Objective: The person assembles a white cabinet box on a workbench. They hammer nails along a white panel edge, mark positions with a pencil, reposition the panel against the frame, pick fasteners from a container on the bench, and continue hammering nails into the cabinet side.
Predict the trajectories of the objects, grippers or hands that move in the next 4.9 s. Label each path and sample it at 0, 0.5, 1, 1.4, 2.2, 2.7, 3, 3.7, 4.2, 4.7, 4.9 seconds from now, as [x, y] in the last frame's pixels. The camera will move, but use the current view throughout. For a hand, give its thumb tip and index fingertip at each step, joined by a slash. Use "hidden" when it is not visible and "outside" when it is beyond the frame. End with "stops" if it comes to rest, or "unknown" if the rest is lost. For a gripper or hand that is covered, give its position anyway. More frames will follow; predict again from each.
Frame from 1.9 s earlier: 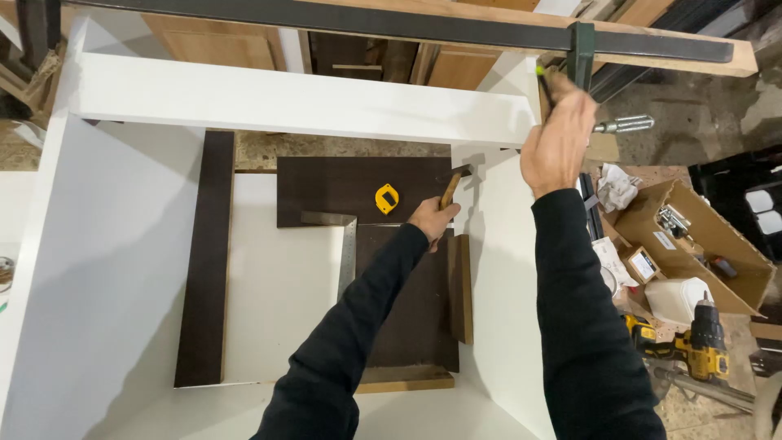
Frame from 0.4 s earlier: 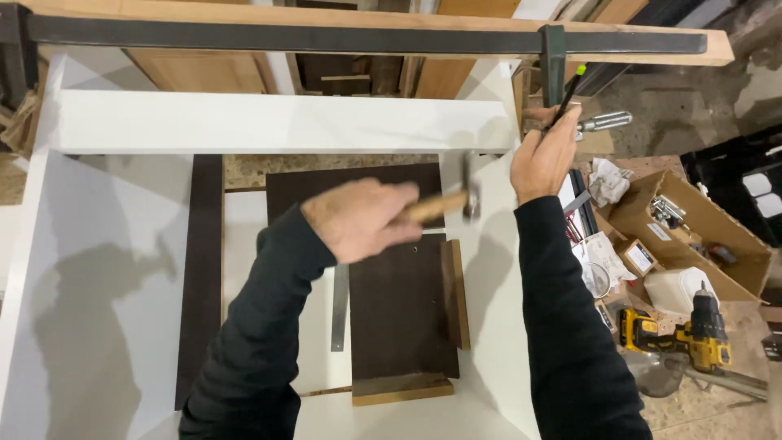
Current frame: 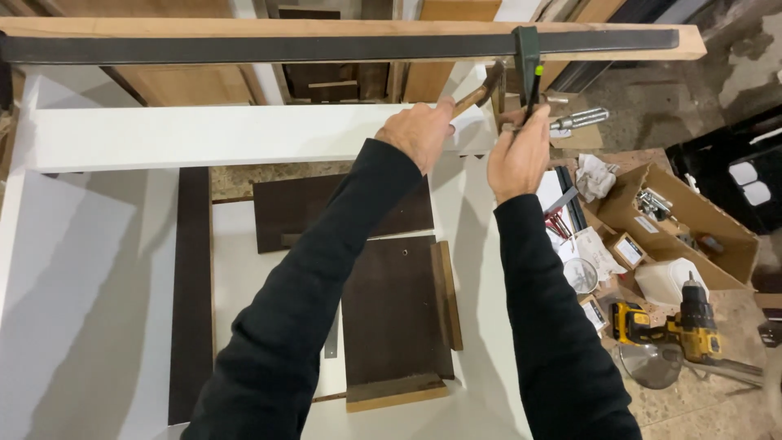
wooden-handled hammer: [462, 106] [468, 108] [467, 108] [413, 221] [397, 288] [397, 292] [397, 295] [389, 291] stops
black pencil with green end: [534, 94] [529, 96] [530, 98] [540, 105] [496, 114] [498, 131] [500, 134] [513, 135] hidden hidden hidden
left hand: [453, 129]/[441, 112] [451, 129]/[440, 119] [448, 129]/[441, 113] [408, 238]/[396, 236] [402, 299]/[392, 299] [402, 306]/[390, 308] [403, 308]/[388, 309] [429, 229]/[428, 227] [449, 150]/[459, 143] [456, 148]/[463, 145] [455, 151]/[461, 150]
right hand: [508, 132]/[537, 104] [509, 134]/[518, 117] [510, 135]/[518, 120] [529, 127]/[529, 118] [493, 152]/[496, 131] [496, 167]/[494, 145] [498, 169]/[495, 148] [503, 168]/[504, 151] [433, 284]/[445, 282] [409, 333]/[416, 337] [402, 331]/[413, 329]

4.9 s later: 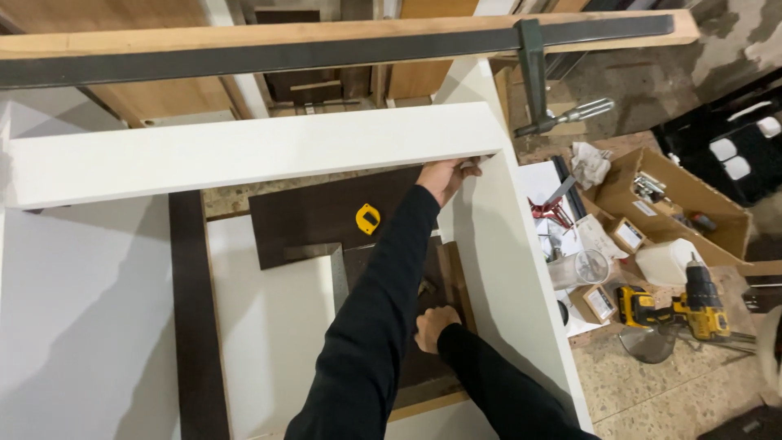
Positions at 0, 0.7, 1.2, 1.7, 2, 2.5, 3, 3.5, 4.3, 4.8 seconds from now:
wooden-handled hammer: [423, 290] [411, 285] [589, 182] [538, 127] [529, 128] [551, 147] [550, 152] [549, 155] [522, 133] [511, 101]
left hand: [467, 148]/[473, 147] [469, 157]/[475, 153] [475, 158]/[478, 151] stops
right hand: [421, 335]/[431, 332] [418, 293]/[428, 297] [568, 209]/[575, 189] [521, 147]/[531, 127] [518, 152]/[524, 134] [540, 172]/[555, 164] [539, 176]/[558, 171] [539, 176]/[555, 165] [521, 154]/[526, 136] [510, 113]/[514, 99]

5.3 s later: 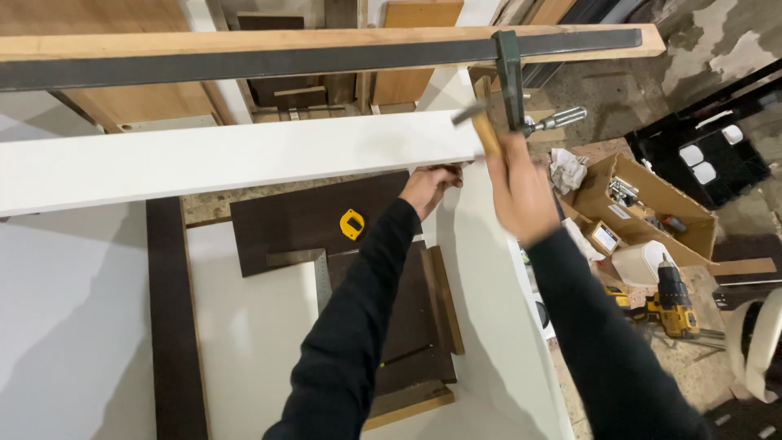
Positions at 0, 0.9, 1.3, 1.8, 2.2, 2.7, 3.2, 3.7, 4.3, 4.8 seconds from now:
wooden-handled hammer: [491, 143] [374, 295] [374, 295] [374, 295] hidden hidden hidden hidden hidden hidden
black pencil with green end: [407, 356] [387, 365] [392, 352] [425, 267] [440, 243] [424, 198] [420, 171] stops
left hand: [452, 175]/[455, 168] [377, 298]/[370, 287] [381, 308]/[370, 297] [430, 277]/[442, 272] [439, 237]/[444, 238] [419, 192]/[415, 192] [419, 167]/[414, 162] [426, 161]/[424, 153] [428, 164]/[428, 155] [430, 167]/[425, 158]
right hand: [494, 157]/[495, 138] [413, 357]/[414, 354] [414, 361]/[419, 359] [441, 293]/[444, 279] [462, 230]/[471, 227] [450, 176]/[467, 130] [451, 166]/[475, 129] [450, 165]/[477, 133] [450, 170]/[478, 136] [479, 171]/[492, 141]

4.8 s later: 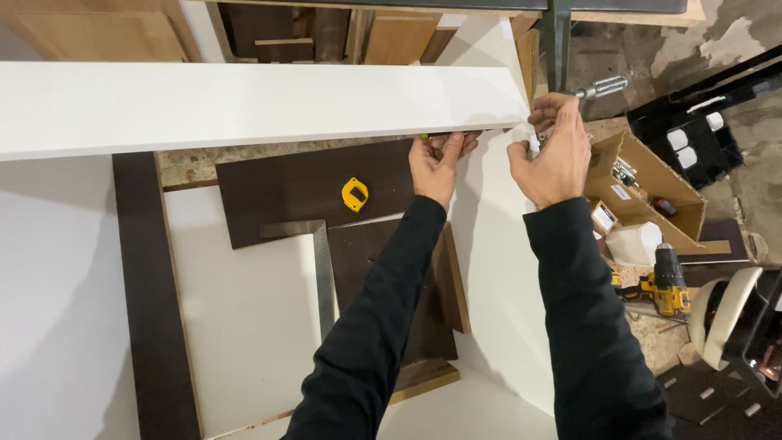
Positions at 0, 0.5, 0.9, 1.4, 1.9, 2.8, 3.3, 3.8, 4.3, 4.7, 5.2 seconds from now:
left hand: [458, 134]/[452, 123] [458, 134]/[447, 121] [457, 134]/[446, 120] [458, 132]/[448, 120] [458, 130]/[453, 120] [458, 129]/[457, 124] [459, 128]/[458, 126] [459, 127]/[461, 123] [460, 126]/[463, 121] [444, 126]/[441, 115] [419, 124]/[410, 111]
right hand: [522, 141]/[543, 106] [524, 142]/[541, 108] [517, 142]/[539, 106] [490, 134]/[523, 107] [491, 130]/[525, 110] [491, 130]/[526, 111] [491, 129]/[526, 111] [492, 130]/[526, 111] [492, 129]/[526, 110] [489, 135]/[523, 102] [484, 58]/[480, 58]

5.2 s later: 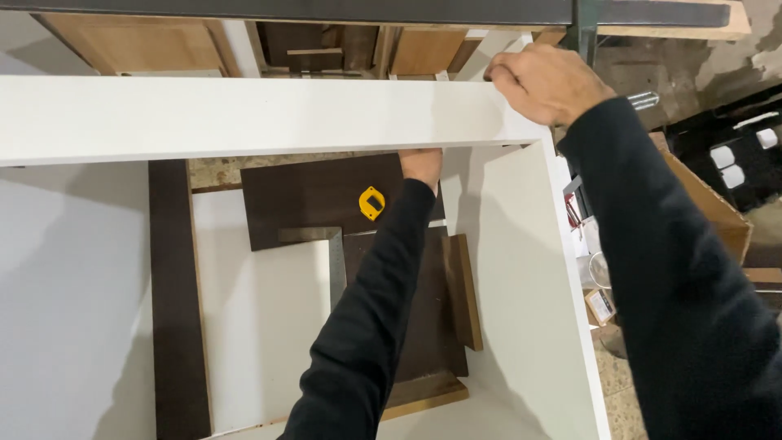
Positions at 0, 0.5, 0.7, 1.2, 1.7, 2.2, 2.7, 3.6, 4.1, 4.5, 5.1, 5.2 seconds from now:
left hand: [438, 132]/[431, 119] [435, 134]/[436, 128] [427, 129]/[429, 122] [430, 129]/[428, 122] [432, 132]/[430, 128] [444, 129]/[437, 124] [465, 125]/[461, 117] [474, 134]/[473, 129] [478, 135]/[479, 131] [479, 138]/[477, 136] [481, 133]/[478, 124] [480, 131]/[477, 122]
right hand: [504, 69]/[500, 69] [474, 60]/[492, 80] [468, 67]/[502, 89] [465, 66]/[500, 92] [472, 58]/[476, 68] [478, 49]/[475, 44] [476, 67]/[474, 49] [481, 62]/[485, 44] [480, 66]/[483, 50] stops

